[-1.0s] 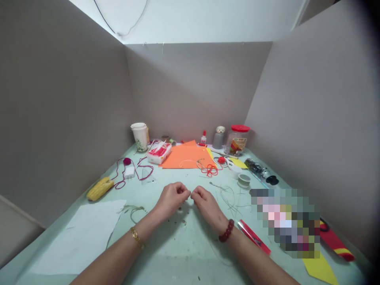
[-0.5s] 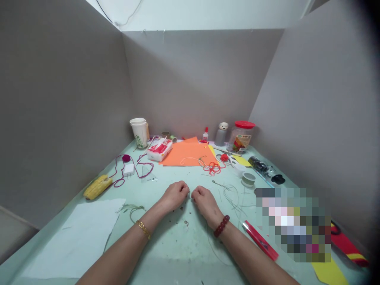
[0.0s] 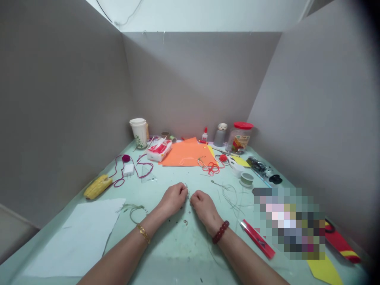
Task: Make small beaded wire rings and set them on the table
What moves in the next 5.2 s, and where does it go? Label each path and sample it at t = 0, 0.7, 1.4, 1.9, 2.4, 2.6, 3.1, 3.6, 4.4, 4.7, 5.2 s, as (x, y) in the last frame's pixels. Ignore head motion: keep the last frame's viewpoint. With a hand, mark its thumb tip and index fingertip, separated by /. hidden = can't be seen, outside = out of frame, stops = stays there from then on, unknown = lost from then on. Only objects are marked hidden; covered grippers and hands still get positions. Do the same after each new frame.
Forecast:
left hand: (185, 191)/(185, 196) (193, 195)/(189, 204) (197, 196)/(191, 205) (196, 195)/(188, 206) (195, 194)/(188, 205) (195, 195)/(188, 205) (196, 198)/(187, 207) (195, 199)/(186, 207) (193, 196)/(188, 205) (196, 201)/(188, 207) (196, 201)/(187, 207)
right hand: (195, 200)/(195, 203) (191, 201)/(189, 205) (191, 206)/(190, 210) (191, 205)/(191, 212) (195, 205)/(189, 209) (194, 205)/(189, 209) (195, 204)/(192, 211) stops

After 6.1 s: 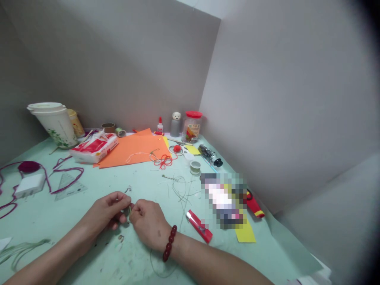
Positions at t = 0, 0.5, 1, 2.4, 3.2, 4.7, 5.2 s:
left hand: (135, 196)/(128, 205) (133, 196)/(127, 208) (133, 196)/(126, 207) (133, 196)/(126, 210) (130, 195)/(126, 207) (129, 207)/(129, 209) (130, 203)/(128, 207)
right hand: (135, 214)/(132, 221) (135, 214)/(135, 221) (136, 215)/(136, 220) (137, 215)/(135, 221) (137, 215)/(136, 220) (128, 213)/(134, 222) (127, 211)/(133, 221)

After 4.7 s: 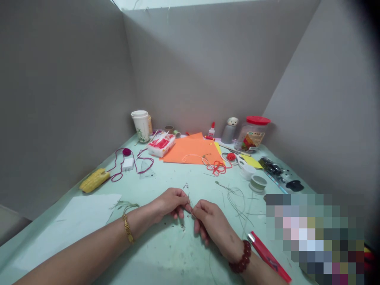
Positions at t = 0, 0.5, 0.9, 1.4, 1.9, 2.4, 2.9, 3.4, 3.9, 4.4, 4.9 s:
thin green beading cord: (191, 206) (189, 203) (190, 206) (189, 212) (189, 209) (190, 209) (190, 201) (193, 189) (194, 185) (193, 189) (189, 207)
left hand: (191, 202)/(189, 204) (191, 199)/(189, 201) (193, 201)/(190, 204) (193, 203)/(189, 207) (193, 205)/(190, 208) (193, 205)/(190, 206) (188, 197)/(186, 200) (190, 184)/(188, 184) (192, 183)/(189, 184) (189, 184)/(188, 188) (189, 201)/(187, 206)
right hand: (191, 207)/(195, 217) (191, 205)/(195, 216) (192, 212)/(192, 216) (193, 214)/(192, 217) (191, 211)/(189, 217) (190, 215)/(189, 219) (194, 199)/(195, 203) (198, 186)/(198, 190) (199, 182)/(198, 186) (196, 191)/(195, 193) (192, 209)/(190, 214)

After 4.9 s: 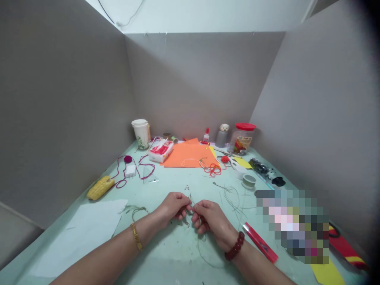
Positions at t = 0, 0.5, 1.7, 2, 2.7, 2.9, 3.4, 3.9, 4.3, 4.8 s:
thin green beading cord: (192, 206) (194, 210) (195, 223) (197, 226) (196, 230) (196, 230) (197, 229) (197, 229) (197, 227) (199, 230)
left hand: (191, 200)/(190, 205) (197, 206)/(194, 210) (198, 207)/(193, 208) (197, 205)/(191, 208) (194, 207)/(190, 199) (194, 207)/(190, 199) (193, 203)/(190, 204) (192, 200)/(191, 203) (191, 200)/(188, 194) (191, 201)/(189, 192)
right hand: (195, 207)/(194, 211) (195, 212)/(195, 217) (199, 237)/(198, 236) (201, 244)/(202, 250) (201, 252)/(204, 262) (202, 255)/(203, 263) (203, 255)/(205, 264) (208, 256)/(208, 264) (209, 258)/(210, 266) (210, 257)/(211, 264)

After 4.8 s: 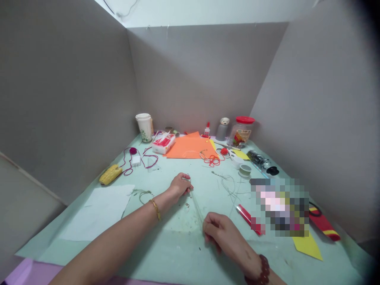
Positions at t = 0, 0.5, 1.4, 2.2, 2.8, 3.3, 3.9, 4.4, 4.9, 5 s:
thin green beading cord: (198, 209) (200, 191) (199, 180) (190, 181) (189, 185) stops
left hand: (191, 186)/(190, 179) (188, 173)/(188, 177) (196, 175)/(194, 178) (183, 178)/(185, 182) (184, 188)/(187, 191) (187, 194)/(188, 198) (186, 193)/(188, 198) (184, 191)/(186, 195) (186, 193)/(188, 197) (187, 194)/(189, 198)
right hand: (206, 228)/(207, 233) (216, 194)/(216, 201) (204, 177)/(204, 179) (196, 175)/(193, 178) (194, 181)/(191, 184) (195, 184)/(191, 187) (195, 187)/(198, 187) (192, 179)/(195, 182) (196, 185)/(198, 190) (195, 187)/(197, 192)

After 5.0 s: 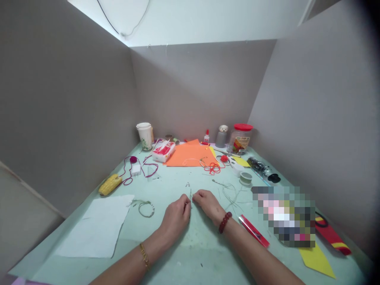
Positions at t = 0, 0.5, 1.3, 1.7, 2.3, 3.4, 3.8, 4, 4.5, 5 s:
left hand: (187, 204)/(190, 208) (189, 206)/(191, 212) (184, 191)/(187, 191) (185, 192)/(187, 196) (184, 191)/(187, 194) (189, 205)/(188, 209) (185, 202)/(185, 208) (180, 201)/(180, 206) (176, 187)/(175, 193) (180, 192)/(182, 196)

